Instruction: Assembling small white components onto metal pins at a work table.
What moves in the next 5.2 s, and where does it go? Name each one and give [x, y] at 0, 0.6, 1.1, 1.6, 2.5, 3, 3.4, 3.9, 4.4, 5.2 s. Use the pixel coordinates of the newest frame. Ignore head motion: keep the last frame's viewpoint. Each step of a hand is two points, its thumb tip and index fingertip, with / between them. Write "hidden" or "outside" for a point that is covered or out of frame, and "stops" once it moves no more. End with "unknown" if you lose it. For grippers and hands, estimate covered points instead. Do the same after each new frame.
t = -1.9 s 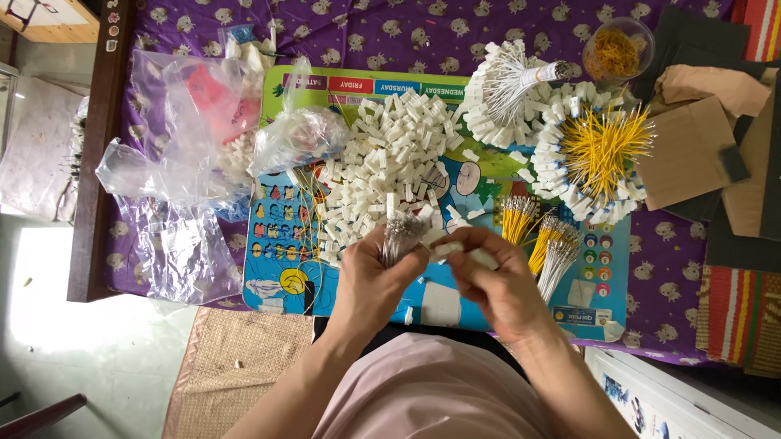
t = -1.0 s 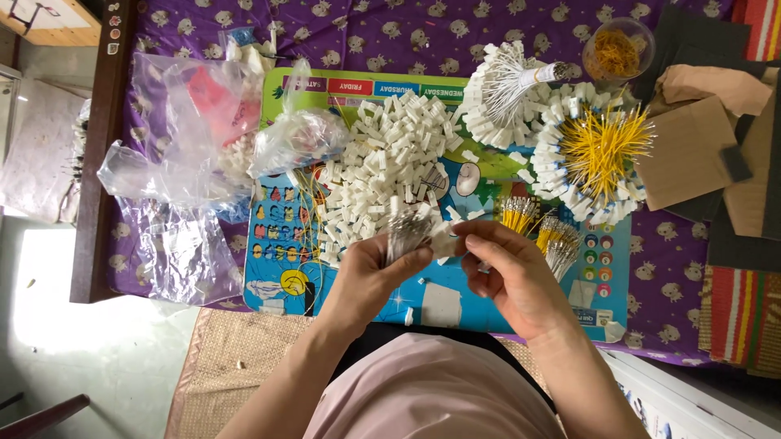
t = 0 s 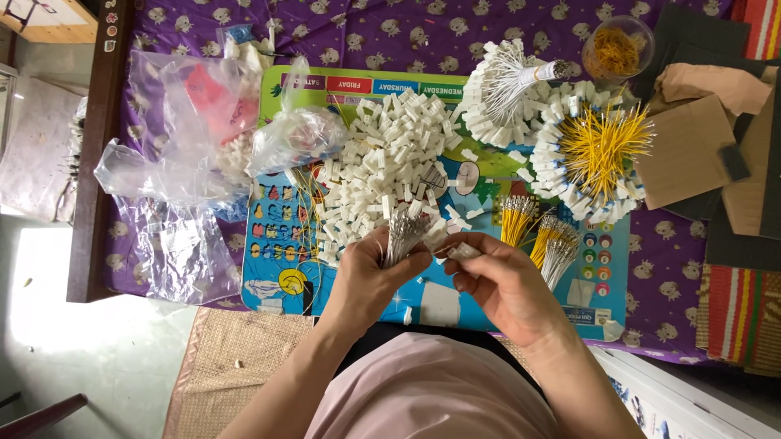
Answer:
bundle of white wires with metal pins: [403, 237] [408, 240] [415, 240] [411, 230] [412, 241] [423, 249] [427, 253] [429, 252] [421, 247] [402, 237]
small handful of white plastic connectors: [465, 252] [471, 255] [471, 263] [482, 255] [487, 270] [491, 278] [487, 282] [482, 281] [469, 286] hidden
left hand: [427, 259]/[424, 259] [428, 269]/[417, 275] [426, 267]/[400, 281] [427, 250]/[411, 274] [432, 261]/[416, 272] [431, 269]/[417, 274] [440, 272]/[411, 277] [440, 271]/[408, 276] [436, 265]/[410, 276] [427, 260]/[416, 266]
right hand: [465, 267]/[448, 245] [460, 265]/[450, 251] [439, 273]/[436, 259] [451, 248]/[447, 238] [474, 240]/[458, 229] [475, 242]/[468, 241] [468, 244]/[465, 241] [467, 243]/[467, 245] [462, 244]/[459, 250] [470, 252]/[467, 237]

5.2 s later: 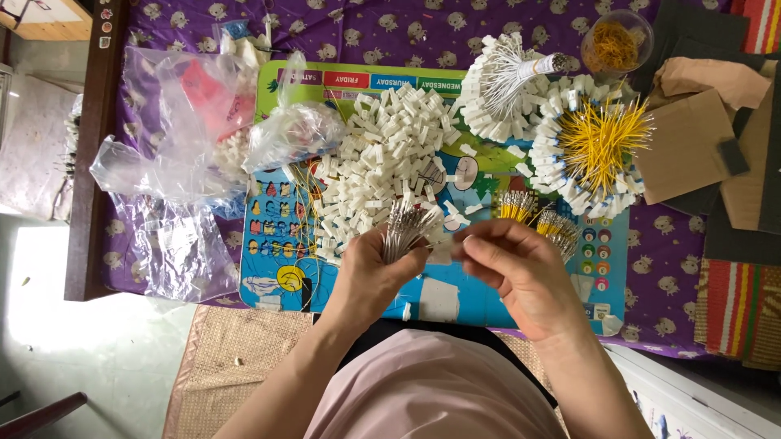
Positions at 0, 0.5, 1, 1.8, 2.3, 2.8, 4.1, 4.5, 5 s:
bundle of white wires with metal pins: [402, 232] [417, 240] [419, 240] [362, 222] [356, 232] [353, 222] [323, 210] [333, 224] [383, 238]
handful of white plastic connectors: hidden hidden hidden [438, 165] [431, 155] [431, 173] hidden hidden [427, 294]
left hand: [427, 254]/[416, 260] [435, 264]/[407, 274] [441, 263]/[404, 277] [378, 239]/[358, 266] [375, 246]/[344, 263] [370, 233]/[372, 243] [351, 218]/[353, 230] [353, 234]/[355, 243] [412, 252]/[402, 269]
right hand: [470, 246]/[467, 231] [473, 247]/[463, 243] [455, 251]/[452, 252] [446, 165]/[450, 144] [419, 159]/[434, 115] [421, 166]/[426, 161] [414, 318]/[390, 295] [404, 323]/[397, 308] [397, 253]/[405, 286]

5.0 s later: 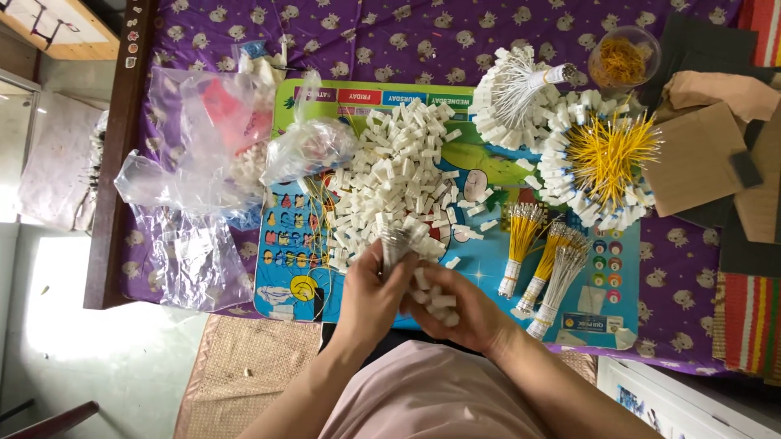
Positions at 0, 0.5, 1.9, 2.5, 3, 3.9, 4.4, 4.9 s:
bundle of white wires with metal pins: [394, 246] [403, 247] [429, 253] [428, 243] [411, 240] [428, 246] [424, 245] [414, 238]
handful of white plastic connectors: [437, 301] hidden hidden hidden [517, 295] [502, 283] [496, 281] [505, 296]
left hand: [422, 260]/[413, 277] [429, 261]/[402, 283] [434, 278]/[411, 282] [441, 265]/[420, 278] [441, 264]/[435, 261] [439, 275]/[422, 291] [442, 261]/[421, 283] [441, 263]/[428, 275]
right hand: [407, 261]/[416, 293] [446, 246]/[436, 243] [456, 279]/[434, 283] [462, 279]/[437, 275] [483, 260]/[469, 245] [452, 290]/[446, 268] [456, 281]/[450, 259] [486, 248]/[472, 253]

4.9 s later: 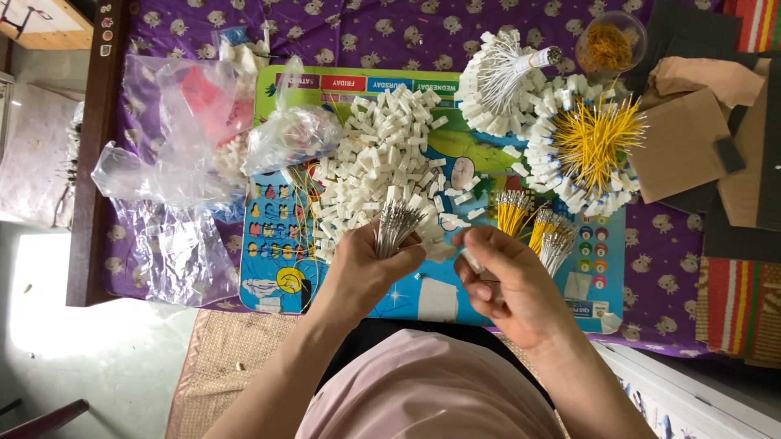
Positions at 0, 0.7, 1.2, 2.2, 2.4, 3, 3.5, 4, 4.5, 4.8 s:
bundle of white wires with metal pins: [398, 227] [413, 236] [415, 237] [424, 245] [422, 244] [418, 243] [414, 240] [416, 245] [413, 244] [410, 240]
handful of white plastic connectors: [491, 283] [501, 295] [501, 294] hidden hidden hidden hidden hidden [495, 293] [504, 297]
left hand: [426, 251]/[413, 263] [431, 262]/[411, 273] [433, 267]/[408, 279] [439, 266]/[420, 277] [441, 268]/[424, 275] [443, 266]/[407, 282] [433, 271]/[414, 278] [433, 275]/[408, 281] [428, 277]/[413, 283] [427, 275]/[406, 282]
right hand: [471, 236]/[457, 241] [466, 258]/[447, 251] [463, 266]/[449, 255] [450, 264]/[442, 261] [447, 265]/[441, 260] [463, 256]/[449, 249] [457, 260]/[445, 254] [456, 258]/[444, 252] [467, 258]/[442, 240] [478, 258]/[465, 242]

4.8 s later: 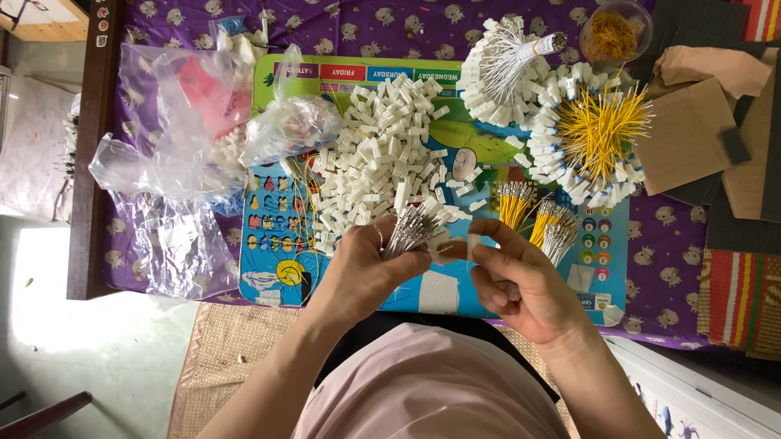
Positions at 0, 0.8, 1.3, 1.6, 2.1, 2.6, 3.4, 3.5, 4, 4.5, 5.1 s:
bundle of white wires with metal pins: [411, 230] [419, 231] [412, 230] [416, 225] [398, 220] [422, 232] [433, 251] [434, 252] [438, 253] [420, 233] [407, 230]
handful of white plastic connectors: [506, 289] [484, 290] [474, 292] [467, 294] [502, 255] [499, 270] hidden hidden hidden hidden [502, 259]
left hand: [429, 266]/[407, 274] [429, 263]/[420, 276] [434, 258]/[407, 273] [429, 265]/[414, 271] [432, 238]/[413, 256] [436, 261]/[415, 274] [442, 276]/[416, 278] [443, 279]/[414, 280] [444, 279]/[422, 281] [434, 255]/[404, 270] [441, 261]/[430, 264]
right hand: [480, 250]/[468, 234] [461, 250]/[460, 241] [455, 246]/[444, 244] [447, 250]/[437, 243] [509, 241]/[499, 221] [480, 237]/[477, 245] [458, 244]/[459, 262] [453, 243]/[456, 260] [465, 239]/[456, 263] [475, 237]/[462, 262] [496, 243]/[483, 236]

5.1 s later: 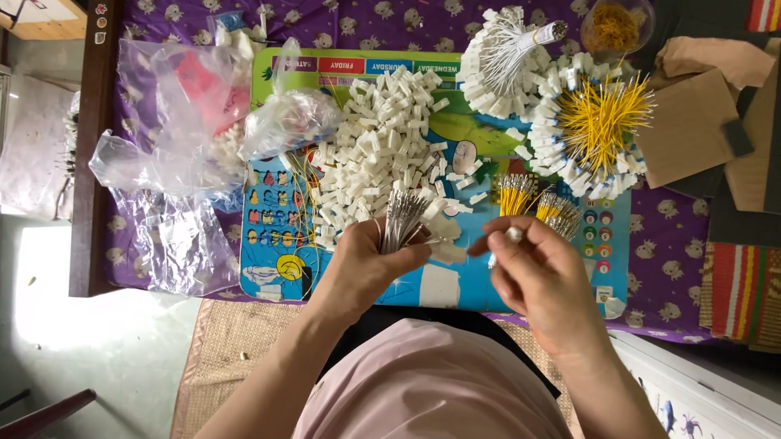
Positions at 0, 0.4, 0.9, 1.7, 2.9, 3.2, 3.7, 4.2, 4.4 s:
bundle of white wires with metal pins: [404, 222] [413, 221] [402, 218] [424, 226] [422, 226] [416, 226] [430, 235] stops
handful of white plastic connectors: [500, 250] [488, 247] [502, 288] hidden hidden [502, 249] hidden hidden hidden
left hand: [438, 253]/[427, 256] [444, 255]/[437, 255] [439, 240]/[429, 248] [434, 251]/[403, 270] [443, 252]/[419, 269] [429, 251]/[411, 260] [444, 262]/[432, 263] [435, 260]/[418, 266] [439, 265]/[426, 264]
right hand: [494, 235]/[481, 228] [467, 250]/[460, 248] [489, 241]/[467, 239] [475, 243]/[464, 244] [469, 259]/[460, 255] [507, 256]/[490, 230] [491, 249]/[486, 245] [490, 259]/[469, 250] [493, 255]/[481, 258]

